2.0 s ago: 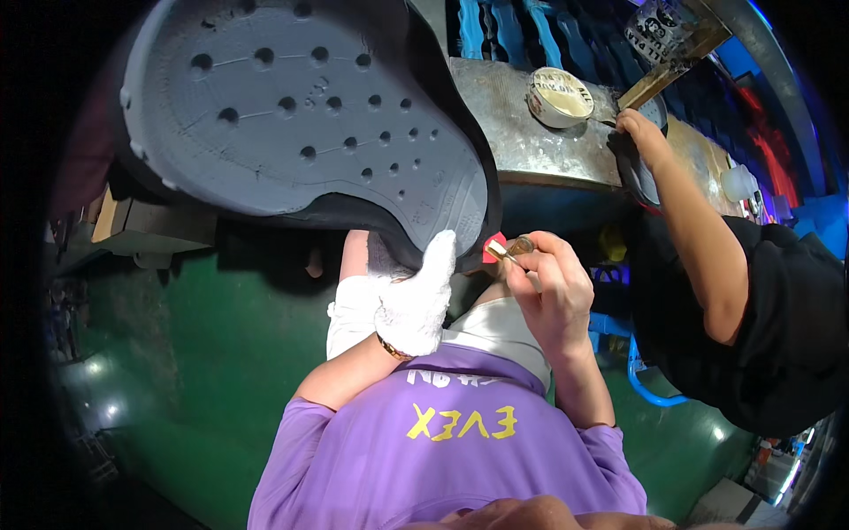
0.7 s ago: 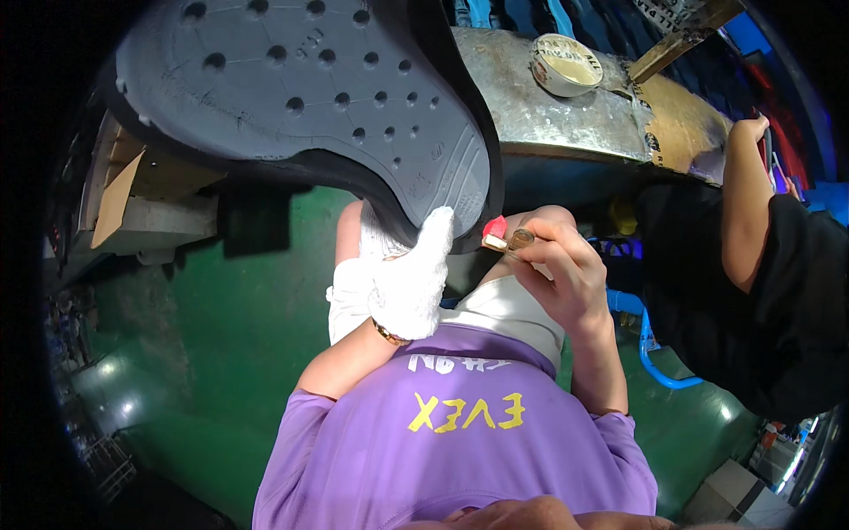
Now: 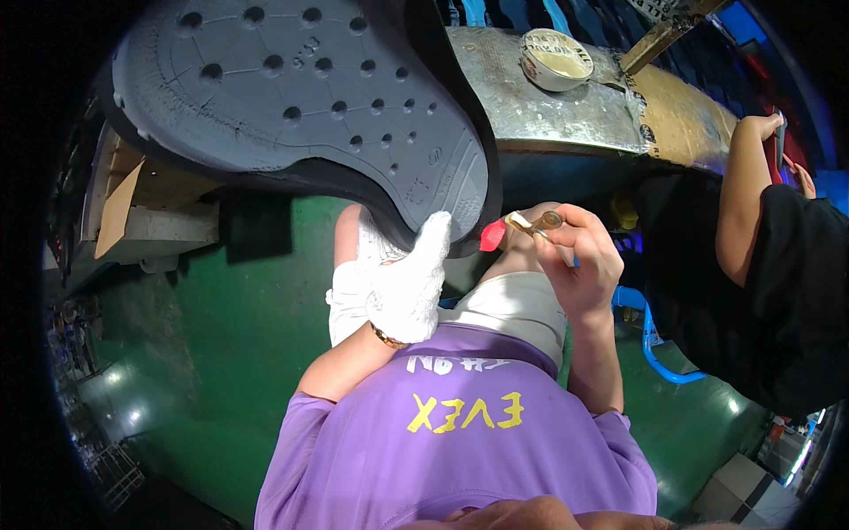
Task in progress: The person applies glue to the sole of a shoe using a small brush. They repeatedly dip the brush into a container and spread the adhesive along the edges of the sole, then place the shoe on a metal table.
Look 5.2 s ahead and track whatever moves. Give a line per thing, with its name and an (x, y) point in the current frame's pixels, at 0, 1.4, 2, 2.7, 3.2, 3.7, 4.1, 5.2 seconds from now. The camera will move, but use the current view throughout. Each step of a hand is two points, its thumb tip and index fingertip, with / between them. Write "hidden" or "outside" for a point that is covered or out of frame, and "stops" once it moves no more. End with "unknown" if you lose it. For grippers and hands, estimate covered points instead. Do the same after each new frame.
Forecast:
gray and black shoe sole with red tab: (332, 109) (335, 104) (595, 151) (675, 121) stops
gray and black shoe sole with red tab: hidden hidden (371, 40) (357, 45) (301, 82) (267, 92) (313, 85) (316, 114)
small glue brush: (533, 227) (511, 250) (506, 247) (502, 244) (497, 245) (512, 235) (469, 235) (464, 265)
left hand: (427, 224)/(406, 202) (441, 223)/(409, 193) (573, 219)/(559, 172) (379, 25)/(359, 1) (274, 100)/(268, 105) (328, 192)/(269, 177) (373, 210)/(307, 186) (366, 207)/(298, 188)
right hand: (536, 237)/(551, 232) (515, 263)/(528, 265) (529, 247)/(539, 233) (512, 244)/(517, 247) (509, 243)/(514, 247) (523, 245)/(536, 247) (477, 242)/(491, 246) (469, 280)/(481, 274)

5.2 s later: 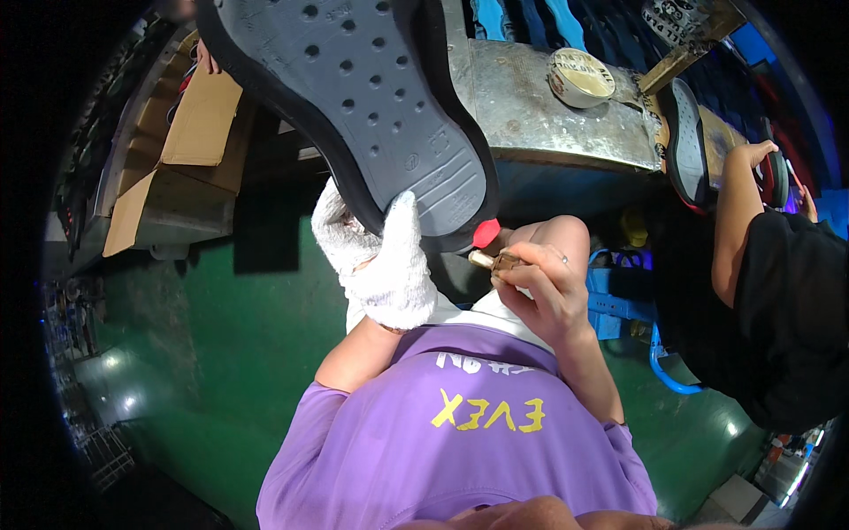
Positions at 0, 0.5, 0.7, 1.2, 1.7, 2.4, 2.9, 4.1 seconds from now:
small glue brush: (494, 262) (519, 236) (532, 234) (501, 251) (504, 254) (515, 244) (521, 245) (532, 243)
right hand: (497, 277)/(511, 271) (518, 249)/(537, 248) (527, 245)/(546, 245) (501, 268)/(515, 262) (506, 268)/(521, 266) (514, 258)/(530, 256) (520, 258)/(535, 257) (531, 255)/(545, 257)

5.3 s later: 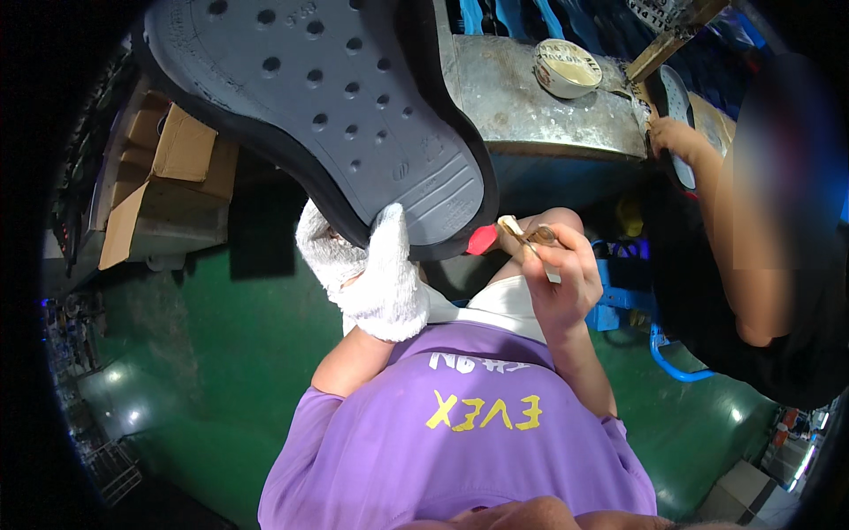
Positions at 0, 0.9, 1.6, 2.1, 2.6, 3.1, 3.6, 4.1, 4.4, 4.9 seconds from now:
gray and black shoe sole with red tab: (342, 111) (329, 102) (328, 96) (604, 199) (663, 122) stops
small glue brush: (524, 235) (508, 238) (485, 261) (482, 258) (481, 256) (479, 254) (481, 256) (472, 258) (473, 261) (480, 256)
left hand: (385, 209)/(321, 188) (384, 214)/(321, 190) (384, 208)/(322, 184) (571, 220)/(561, 181) (635, 173)/(633, 165) (432, 241)/(428, 242) (452, 231)/(453, 235) (443, 235)/(445, 240) (443, 238)/(444, 243) (447, 241)/(444, 241)
right hand: (524, 247)/(539, 250) (511, 253)/(525, 251) (491, 282)/(503, 276) (512, 251)/(518, 251) (511, 240)/(514, 245) (491, 235)/(499, 238) (491, 242)/(499, 242) (475, 246)/(484, 246) (474, 251)/(483, 250) (483, 249)/(491, 249)

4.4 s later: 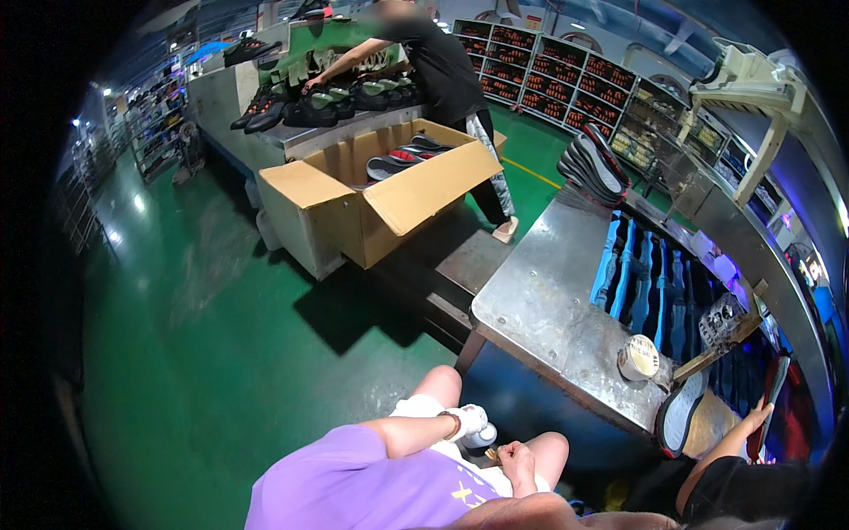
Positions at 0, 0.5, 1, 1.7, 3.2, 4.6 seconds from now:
small glue brush: (494, 454) (500, 455) (498, 462) (501, 461) (644, 359) (643, 358)
left hand: (482, 427)/(479, 432) (482, 432)/(479, 431) (404, 255)/(418, 253) (484, 429)/(487, 435) (480, 423)/(482, 429) (488, 424)/(489, 428)
right hand: (500, 449)/(505, 452) (507, 451)/(511, 455) (507, 456)/(511, 461) (510, 454)/(514, 460) (646, 362)/(649, 365) (652, 361)/(656, 360)

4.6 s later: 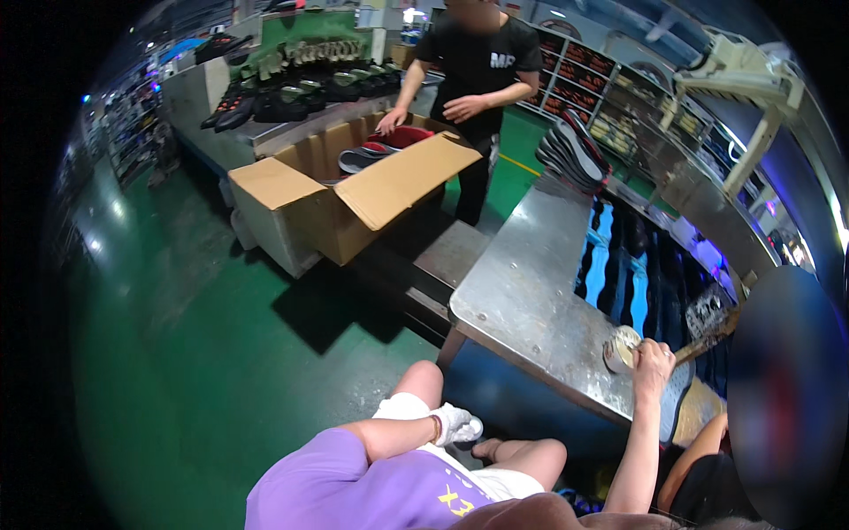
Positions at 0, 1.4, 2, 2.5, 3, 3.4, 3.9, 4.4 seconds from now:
small glue brush: (629, 350) (630, 351) (641, 350) (641, 362) (540, 426) (512, 438) (505, 439) (505, 437)
left hand: (472, 419)/(474, 423) (460, 415)/(463, 420) (462, 416)/(466, 423) (465, 417)/(467, 423) (469, 420)/(474, 426) (469, 420)/(473, 424) (489, 415)/(493, 406) (551, 332)/(569, 305)
right hand: (638, 352)/(642, 351) (641, 351)/(639, 358) (653, 350)/(648, 356) (650, 362)/(642, 364) (552, 424)/(550, 432) (524, 435)/(522, 442) (517, 435)/(515, 440) (516, 434)/(514, 440)

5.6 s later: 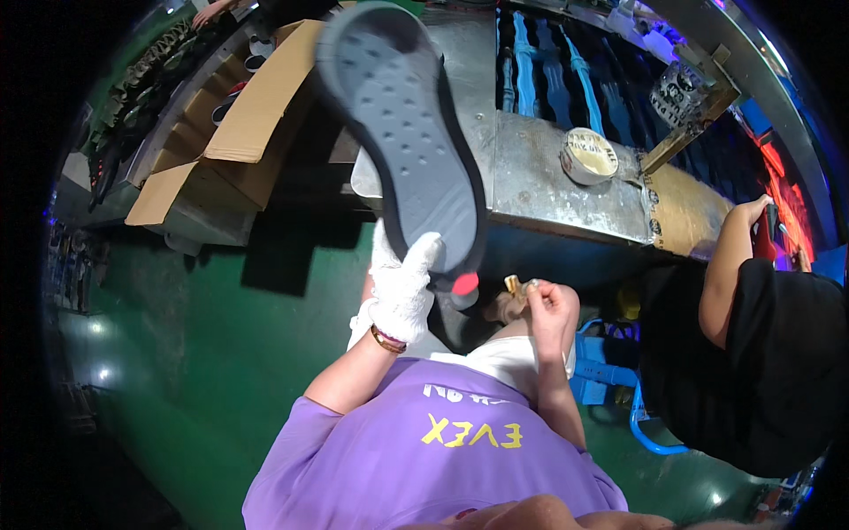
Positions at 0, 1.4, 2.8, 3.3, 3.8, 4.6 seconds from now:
gray and black shoe sole with red tab: (409, 148) (362, 167) (355, 164) (344, 167) (363, 163) (354, 164)
small glue brush: (517, 285) (477, 272) (467, 285) (477, 283) (487, 283) (504, 280)
left hand: (434, 241)/(398, 207) (431, 260)/(400, 237) (422, 262)/(377, 234) (421, 264)/(376, 235) (431, 268)/(385, 234) (437, 269)/(393, 238)
right hand: (530, 288)/(531, 290) (483, 283)/(493, 284) (471, 305)/(479, 297) (484, 296)/(494, 295) (492, 296)/(506, 296) (509, 292)/(519, 293)

